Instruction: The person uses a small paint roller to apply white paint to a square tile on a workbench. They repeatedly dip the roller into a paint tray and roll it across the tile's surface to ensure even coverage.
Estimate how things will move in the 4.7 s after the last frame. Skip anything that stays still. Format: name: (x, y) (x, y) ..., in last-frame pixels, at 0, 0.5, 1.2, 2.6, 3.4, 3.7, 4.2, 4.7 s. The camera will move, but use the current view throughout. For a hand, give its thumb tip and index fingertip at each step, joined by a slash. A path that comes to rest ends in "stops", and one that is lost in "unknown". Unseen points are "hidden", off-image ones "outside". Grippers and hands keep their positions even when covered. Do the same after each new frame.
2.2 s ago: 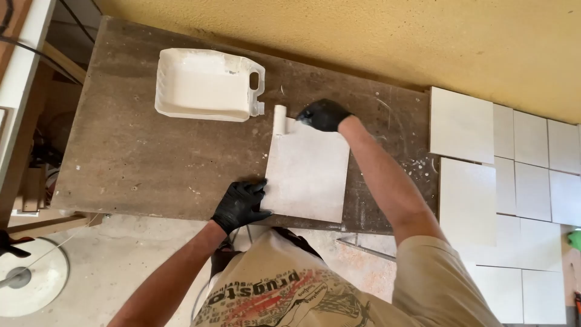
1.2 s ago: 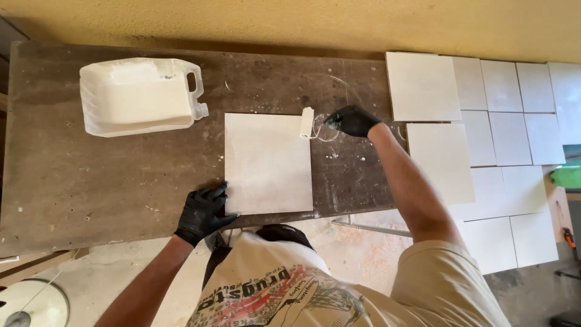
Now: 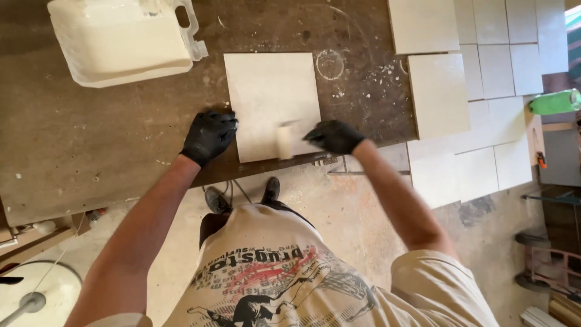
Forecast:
small white paint roller: (284, 143) (267, 149) (258, 151) (319, 141) (259, 153) (247, 115) (246, 100) (245, 81)
left hand: (237, 127)/(238, 125) (229, 129)/(239, 125) (226, 125)/(238, 125) (228, 126)/(238, 123) (192, 124)/(200, 116) (167, 123)/(175, 115) (167, 125)/(175, 117) (224, 161)/(218, 157)
right hand: (309, 144)/(305, 139) (298, 152)/(288, 146) (294, 155)/(281, 151) (349, 136)/(338, 132) (272, 191)/(269, 170) (256, 148)/(255, 132) (251, 131)/(253, 117) (250, 107)/(253, 98)

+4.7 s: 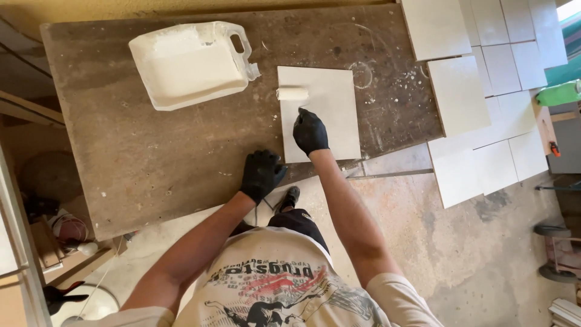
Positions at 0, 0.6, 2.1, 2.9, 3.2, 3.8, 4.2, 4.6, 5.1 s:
small white paint roller: (293, 94) (292, 104) (297, 149) (294, 130) (309, 152) (300, 143) (299, 73) (301, 65) (318, 172)
left hand: (282, 167)/(276, 164) (284, 162)/(276, 163) (260, 175)/(250, 169) (243, 162)/(243, 158) (267, 159)/(266, 135) (247, 158)/(253, 139) (246, 157)/(253, 141) (249, 157)/(254, 140) (264, 165)/(267, 147)
right hand: (300, 117)/(299, 109) (298, 131)/(299, 118) (303, 180)/(304, 166) (293, 161)/(297, 144) (310, 182)/(314, 169) (300, 177)/(303, 158) (299, 95)/(302, 89) (299, 88)/(300, 82) (327, 204)/(328, 190)

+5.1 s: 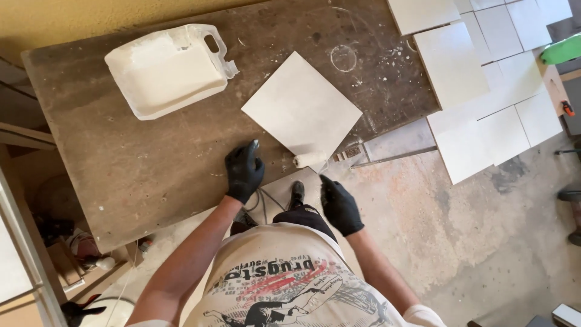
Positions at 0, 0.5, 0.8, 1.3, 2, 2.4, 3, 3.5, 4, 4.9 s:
small white paint roller: (310, 160) (310, 110) (284, 77) (315, 121) (338, 153) (308, 91) (348, 146) (298, 67) (356, 142) (352, 125)
white square tile: (301, 111) (307, 109) (310, 111) stops
left hand: (255, 160)/(255, 141) (283, 152)/(267, 131) (313, 167)/(290, 146) (314, 165)/(290, 144) (314, 166)/(290, 144) (315, 164)/(290, 143) stops
right hand: (322, 191)/(321, 177) (328, 134)/(323, 122) (299, 100)/(294, 88) (329, 144)/(323, 134) (360, 179)/(353, 164) (322, 115)/(317, 103) (369, 169)/(363, 157) (313, 87)/(308, 77) (376, 165)/(370, 153) (368, 149)/(364, 143)

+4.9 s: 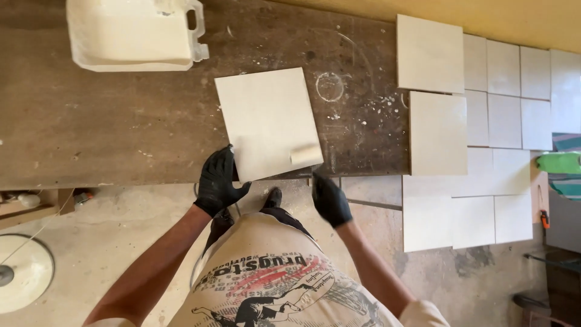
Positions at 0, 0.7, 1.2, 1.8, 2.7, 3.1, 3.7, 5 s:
small white paint roller: (306, 155) (294, 72) (322, 167) (296, 76) (322, 168) (309, 129) (306, 116) (291, 125)
right hand: (313, 186)/(312, 178) (302, 94)/(300, 91) (332, 200)/(328, 186) (304, 99)/(304, 97) (327, 196)/(328, 186) (314, 154)/(312, 143) (308, 140)/(311, 136) (295, 150)/(296, 141)

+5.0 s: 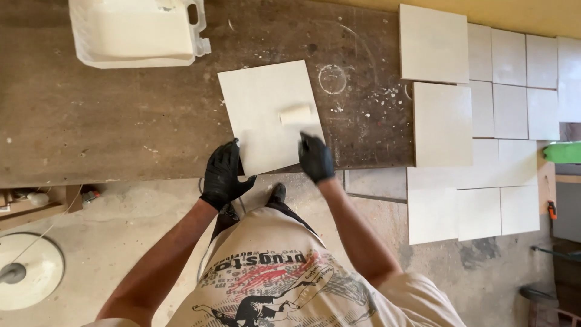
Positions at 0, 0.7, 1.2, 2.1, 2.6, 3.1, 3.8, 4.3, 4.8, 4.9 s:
small white paint roller: (295, 115) (279, 111) (280, 115) (251, 72) (279, 169) (242, 86) (261, 147) (237, 92) (264, 185) (269, 194)
left hand: (256, 178)/(239, 140) (255, 177)/(238, 142) (254, 177)/(237, 142) (252, 178)/(237, 145) (252, 175)/(238, 147) (248, 175)/(237, 153) (242, 174)/(225, 150) (240, 176)/(218, 150) (204, 183)/(187, 160) (201, 179)/(186, 158)
right hand: (299, 140)/(300, 132) (284, 134)/(285, 128) (283, 141)/(285, 134) (255, 94)/(258, 91) (287, 200)/(286, 188) (247, 107)/(248, 103) (265, 175)/(267, 166) (240, 114)/(242, 108) (269, 216)/(270, 203) (277, 226)/(279, 212)

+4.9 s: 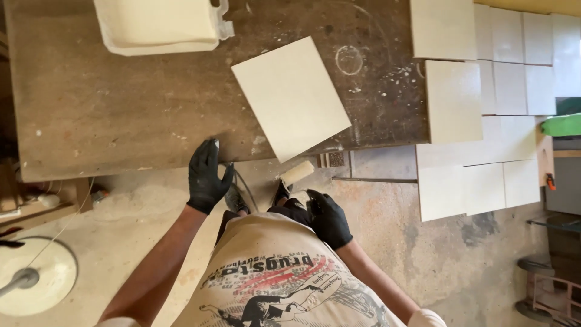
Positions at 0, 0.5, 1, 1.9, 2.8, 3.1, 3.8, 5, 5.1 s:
small white paint roller: (297, 174) (369, 67) (352, 52) (499, 143) (408, 73) (404, 63) (409, 55) outside outside
white square tile: (291, 99) (291, 99) (300, 102) (414, 149) (372, 23) (376, 12) (381, 9) (374, 20) (374, 20)
left hand: (232, 162)/(217, 141) (245, 116)/(243, 113) (255, 108)/(254, 107) (359, 133)/(356, 127) outside outside outside (124, 85)/(110, 84) (105, 65)/(95, 62)
right hand: (307, 204)/(308, 191) (359, 101)/(357, 86) (345, 81)/(340, 75) (472, 164)/(471, 150) (386, 75)/(386, 67) (379, 59)/(381, 54) (386, 46)/(386, 44) (246, 31)/(248, 18) (233, 23)/(236, 14)

